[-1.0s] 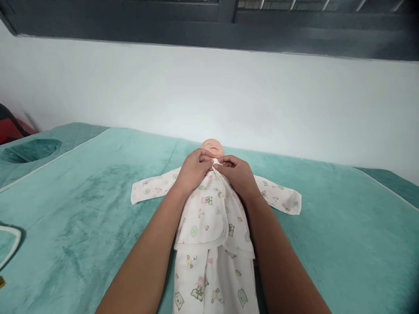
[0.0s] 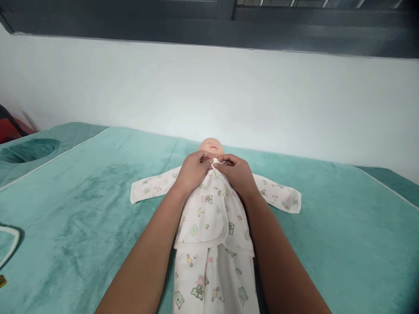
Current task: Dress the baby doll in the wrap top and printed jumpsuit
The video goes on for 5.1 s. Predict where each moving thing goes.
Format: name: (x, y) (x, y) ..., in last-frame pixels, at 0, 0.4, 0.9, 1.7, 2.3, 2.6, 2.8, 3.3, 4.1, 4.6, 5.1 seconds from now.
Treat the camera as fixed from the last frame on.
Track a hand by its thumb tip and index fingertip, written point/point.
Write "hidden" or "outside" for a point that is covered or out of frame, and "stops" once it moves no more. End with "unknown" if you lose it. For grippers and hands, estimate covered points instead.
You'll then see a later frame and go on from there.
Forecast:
left hand: (212, 162)/(216, 162) (211, 160)/(214, 162) (212, 163)/(215, 167) (211, 163)/(213, 165) (211, 162)/(212, 160) (209, 160)/(214, 159) (208, 160)/(218, 158) (209, 161)/(214, 161) (217, 173)/(216, 177) (216, 172)/(217, 176) (215, 174)/(218, 180)
right hand: (217, 165)/(218, 164) (216, 165)/(217, 163) (216, 165)/(218, 162) (218, 165)/(217, 162) (217, 162)/(216, 164) (221, 159)/(220, 161) (223, 157)/(223, 159) (223, 161)/(219, 160) (223, 175)/(220, 175) stops

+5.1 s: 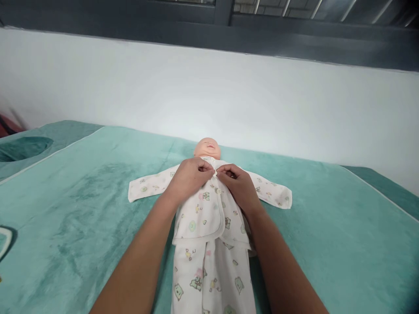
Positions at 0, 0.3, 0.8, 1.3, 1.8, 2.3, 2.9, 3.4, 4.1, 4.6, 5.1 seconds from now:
left hand: (212, 172)/(215, 177) (213, 174)/(213, 178) (212, 173)/(210, 178) (211, 172)/(213, 166) (207, 172)/(212, 176) (221, 195)/(215, 196) (216, 189)/(211, 190) (213, 185)/(207, 191) (212, 183)/(206, 188) (210, 182)/(205, 186) (212, 177)/(206, 185)
right hand: (220, 173)/(218, 174) (220, 173)/(218, 174) (220, 173)/(219, 176) (221, 172)/(219, 175) (220, 177)/(231, 194) (221, 200)/(224, 199) (218, 193)/(219, 200) (218, 188)/(226, 198) (222, 179)/(224, 190) (223, 178)/(226, 188) (223, 190)/(224, 193)

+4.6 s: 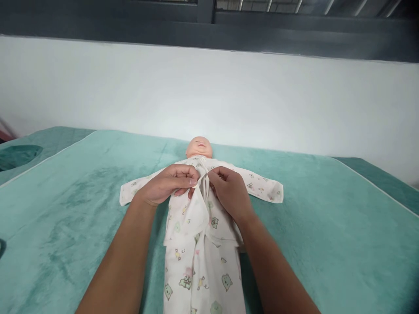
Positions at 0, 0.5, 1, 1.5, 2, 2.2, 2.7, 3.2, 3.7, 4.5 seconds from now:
left hand: (198, 181)/(193, 185) (200, 176)/(195, 184) (197, 173)/(192, 180) (208, 182)/(204, 190) (212, 183)/(202, 192) (212, 184)/(203, 192) (210, 185)/(200, 193) (210, 188)/(205, 195) (208, 182)/(203, 193) (203, 183)/(198, 196)
right hand: (212, 176)/(215, 186) (212, 188)/(213, 191) (211, 192)/(220, 200) (209, 178)/(216, 191) (208, 178)/(217, 190) (209, 178)/(217, 191) (209, 193)/(210, 191) (205, 194)/(211, 189) (206, 187)/(211, 186) (214, 177)/(218, 189)

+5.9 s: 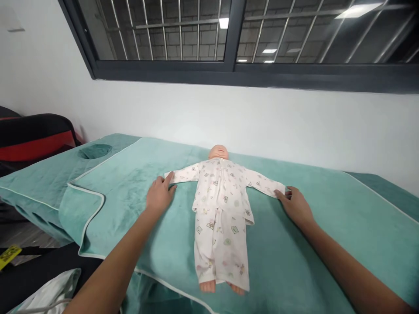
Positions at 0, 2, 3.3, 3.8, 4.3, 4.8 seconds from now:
white wrap top with pastel print: (221, 186) (224, 175) stops
white jumpsuit with teal print: (51, 294) (51, 294) (51, 294) (62, 278) (75, 258) (226, 205)
left hand: (173, 185)/(172, 174) (185, 250)/(189, 240) (109, 289)/(99, 278) unknown
right hand: (275, 190)/(283, 187) (272, 228)/(268, 225) unknown

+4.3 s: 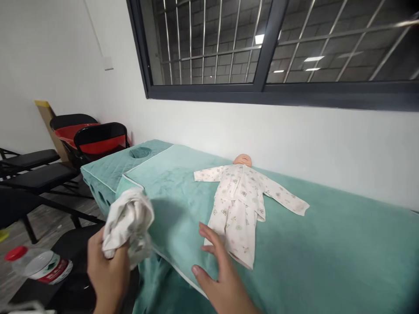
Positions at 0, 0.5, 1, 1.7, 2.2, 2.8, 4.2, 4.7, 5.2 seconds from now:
white wrap top with pastel print: (241, 186) (241, 186) (241, 186) (248, 184) (241, 182) (241, 184) (241, 181) (242, 178) (239, 178)
white jumpsuit with teal print: (129, 225) (250, 220) (358, 239) (360, 250) stops
left hand: (123, 234)/(112, 223) (238, 215)/(231, 199) (228, 213)/(226, 206) (234, 173)/(237, 170) (237, 168)/(244, 166) (236, 169)/(245, 166) (236, 174)/(246, 173) (241, 181)/(245, 180) (241, 180)/(242, 182)
right hand: (197, 265)/(202, 227) (246, 229)/(260, 199) (369, 233)/(362, 210) (269, 186)/(267, 184) (241, 167)/(246, 171) (250, 165)/(248, 170) (247, 174)/(247, 177) (255, 174)/(257, 179) (244, 183)/(249, 188)

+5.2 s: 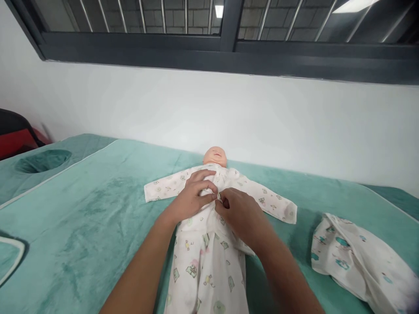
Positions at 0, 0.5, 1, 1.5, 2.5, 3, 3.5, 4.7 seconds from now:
white wrap top with pastel print: (213, 209) (215, 207) (215, 207) (216, 207) (250, 203) (246, 198) (181, 185) (180, 191)
left hand: (215, 195)/(218, 197) (216, 193)/(219, 195) (215, 189)/(221, 193) (215, 190)/(221, 195) (158, 174)/(159, 171) (191, 174)/(196, 168) (173, 173)/(178, 170) (163, 183)/(171, 174)
right hand: (221, 200)/(229, 210) (225, 195)/(227, 205) (224, 195)/(222, 203) (223, 189)/(222, 198) unknown

